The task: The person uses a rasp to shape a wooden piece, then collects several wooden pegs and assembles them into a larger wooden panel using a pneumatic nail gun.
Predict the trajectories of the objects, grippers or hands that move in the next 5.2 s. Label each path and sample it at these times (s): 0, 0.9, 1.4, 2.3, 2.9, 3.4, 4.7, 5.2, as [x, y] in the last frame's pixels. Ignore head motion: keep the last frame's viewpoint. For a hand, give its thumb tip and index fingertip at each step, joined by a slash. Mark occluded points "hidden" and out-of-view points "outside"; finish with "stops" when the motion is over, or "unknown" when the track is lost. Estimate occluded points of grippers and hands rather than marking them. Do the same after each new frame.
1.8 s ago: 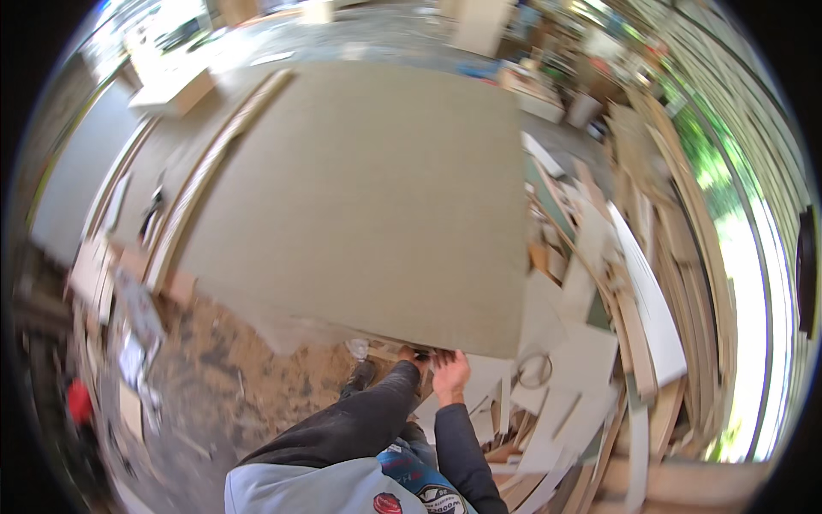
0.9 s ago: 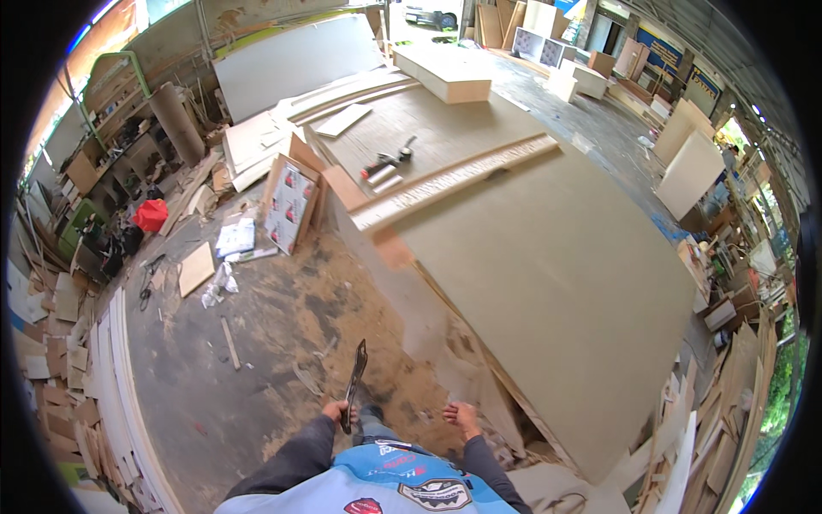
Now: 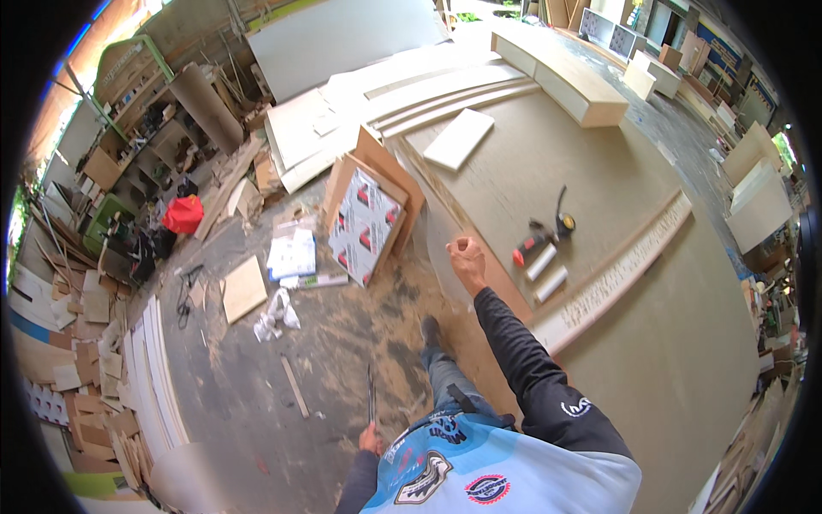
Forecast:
black plastic push stick: [371, 398] [341, 388] [339, 353] [570, 342] [594, 315] [605, 302] [616, 289] [612, 287]
white laminated board: [459, 139] [457, 139] [550, 242] [625, 343] [635, 340] hidden hidden [654, 317]
left hand: [370, 420]/[380, 428] [346, 396]/[352, 411] [337, 380]/[339, 384] [512, 384]/[537, 350] [553, 339]/[581, 314] [567, 326]/[594, 297] [586, 306]/[606, 285] [581, 304]/[602, 282]
right hand: [449, 243]/[459, 244] [435, 165]/[470, 161] [515, 312]/[563, 260] [614, 378]/[623, 336] [600, 344]/[627, 325] unknown

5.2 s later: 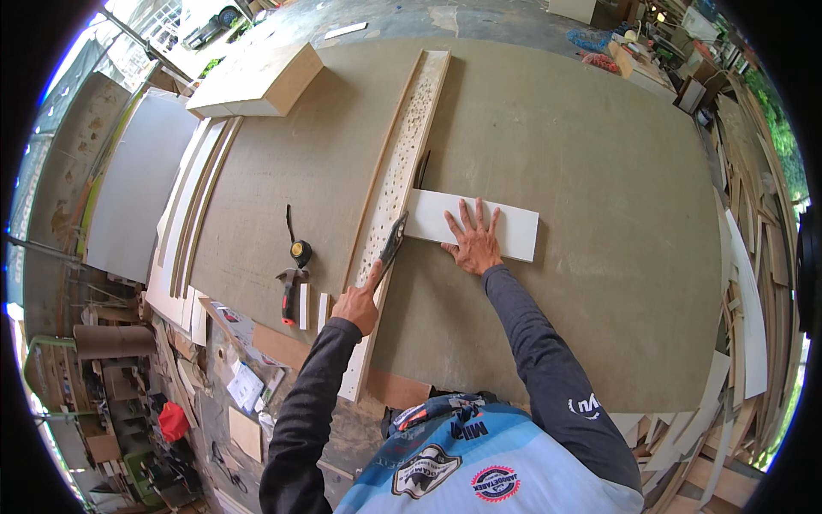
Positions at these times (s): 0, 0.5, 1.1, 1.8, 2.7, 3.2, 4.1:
black plastic push stick: [389, 252] [391, 246] [393, 237] [396, 228] [399, 217] [399, 209] [411, 177]
white laminated board: [471, 225] [473, 219] [475, 212] [477, 205] hidden hidden [508, 187]
small wooden strip: hidden hidden hidden hidden hidden [423, 169] [430, 141]
left hand: [365, 304]/[374, 259] [366, 300]/[376, 255] [369, 292]/[380, 247] [369, 281]/[380, 237] [372, 268]/[384, 225] [373, 260]/[384, 220] [386, 218]/[398, 181]

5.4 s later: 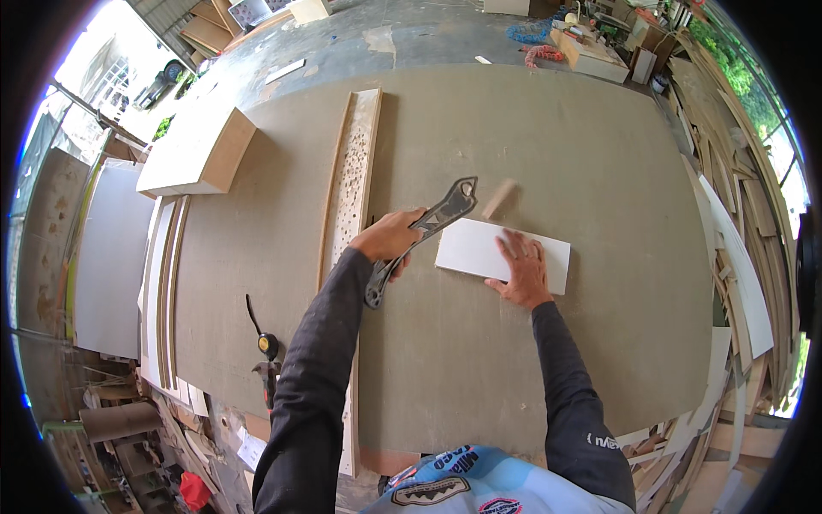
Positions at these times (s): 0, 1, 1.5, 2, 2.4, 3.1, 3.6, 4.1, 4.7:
black plastic push stick: [421, 231] [337, 383] [346, 373] [349, 352] [350, 342] [349, 335] [350, 326] [350, 315] [351, 300]
white laminated board: [502, 256] [425, 304] [426, 297] hidden hidden hidden hidden hidden [430, 252]
small wooden strip: [498, 199] [548, 195] stops
left hand: [418, 232]/[417, 233] [336, 441]/[325, 408] [333, 427]/[331, 385] [340, 411]/[335, 367] [341, 404]/[337, 359] [340, 399]/[337, 353] [339, 387]/[335, 343] [338, 378]/[335, 331] [339, 364]/[336, 318]
right hand: [488, 284]/[498, 238] [423, 336]/[419, 295] [418, 326]/[415, 290] unknown

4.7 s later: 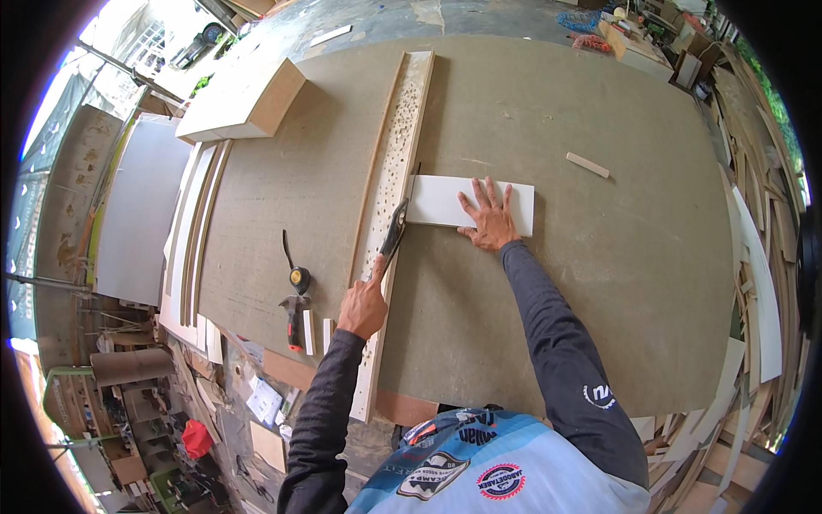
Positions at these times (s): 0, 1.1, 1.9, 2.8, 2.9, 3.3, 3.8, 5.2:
black plastic push stick: [392, 239] [398, 199] [405, 149] [392, 260] [378, 285] [374, 309] [379, 299] [386, 274]
white laminated board: [471, 206] [488, 192] hidden [515, 227] [495, 240] [460, 251] [461, 244] [464, 234]
small wooden strip: hidden [416, 159] [437, 126] [584, 173] stops
left hand: [371, 301]/[374, 255] [380, 247]/[385, 211] [401, 162]/[403, 142] [371, 308]/[371, 269] [362, 341]/[358, 299] [359, 368]/[354, 328] [358, 362]/[359, 316] [365, 340]/[367, 293]
right hand: [458, 230]/[460, 195] [477, 218]/[481, 182] unknown

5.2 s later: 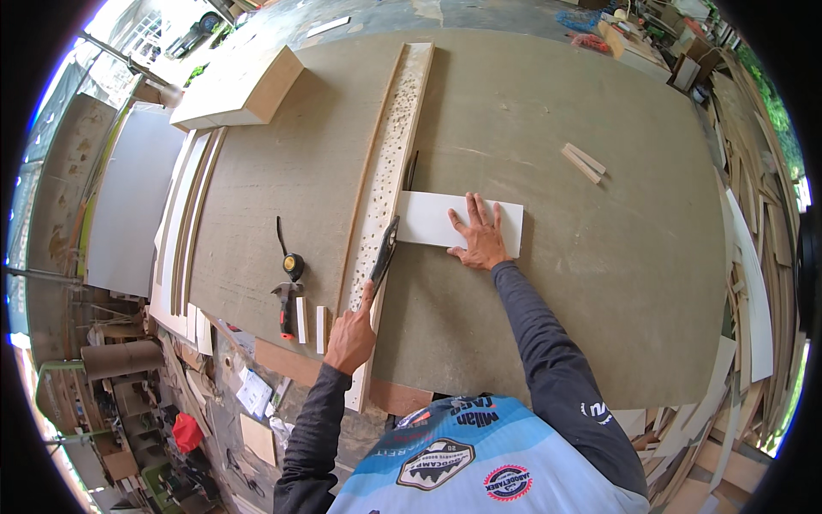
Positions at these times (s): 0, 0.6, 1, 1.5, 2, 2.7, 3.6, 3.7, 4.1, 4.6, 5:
black plastic push stick: [381, 261] [386, 246] [387, 239] [389, 227] [391, 218] [393, 206] [438, 157] [435, 147] [425, 127] [449, 188] [364, 285]
white laminated board: [460, 224] [462, 212] [464, 205] [467, 197] hidden hidden [525, 211] [524, 212] [524, 212] [523, 209] [464, 235]
small wooden strip: hidden hidden hidden hidden [406, 172] [409, 162] [438, 112] [438, 112] [442, 114] [576, 151] [576, 151]
left hand: [360, 328]/[363, 280] [363, 314]/[366, 266] [365, 304]/[366, 257] [369, 291]/[371, 246] [370, 280]/[372, 236] [373, 263]/[377, 222] [416, 174]/[431, 148] [417, 169]/[428, 144] [423, 146]/[426, 135] [434, 214]/[440, 183] [349, 337]/[347, 301]

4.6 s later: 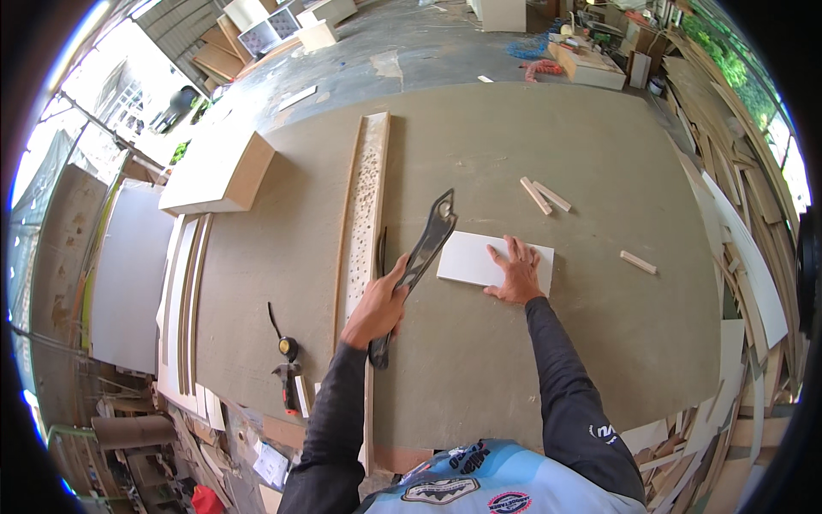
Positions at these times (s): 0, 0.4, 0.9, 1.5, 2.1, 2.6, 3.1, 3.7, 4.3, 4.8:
black plastic push stick: [415, 263] [352, 362] [360, 379] [366, 355] [367, 341] [367, 333] [368, 319] [369, 305] [371, 284] [373, 241]
white laminated board: [496, 262] [443, 299] [434, 305] [434, 303] [434, 292] [435, 286] [436, 274] [436, 262] [438, 244] [464, 250]
small wooden strip: hidden hidden hidden hidden hidden hidden hidden hidden [380, 239] [381, 204]
left hand: [404, 291]/[407, 259] [344, 409]/[339, 377] [350, 429]/[343, 394] [358, 415]/[354, 375] [359, 402]/[354, 362] [358, 398]/[353, 354] [358, 384]/[354, 341] [358, 367]/[354, 326] [361, 342]/[357, 303] [367, 284]/[365, 254]
right hand: [489, 292]/[490, 249] [446, 328]/[435, 291] [429, 335]/[420, 298] [428, 332]/[420, 295] [429, 321]/[420, 285] [430, 315]/[421, 278] [430, 303]/[422, 266] [431, 288]/[422, 253] [431, 271]/[423, 236] [457, 278]/[455, 240]

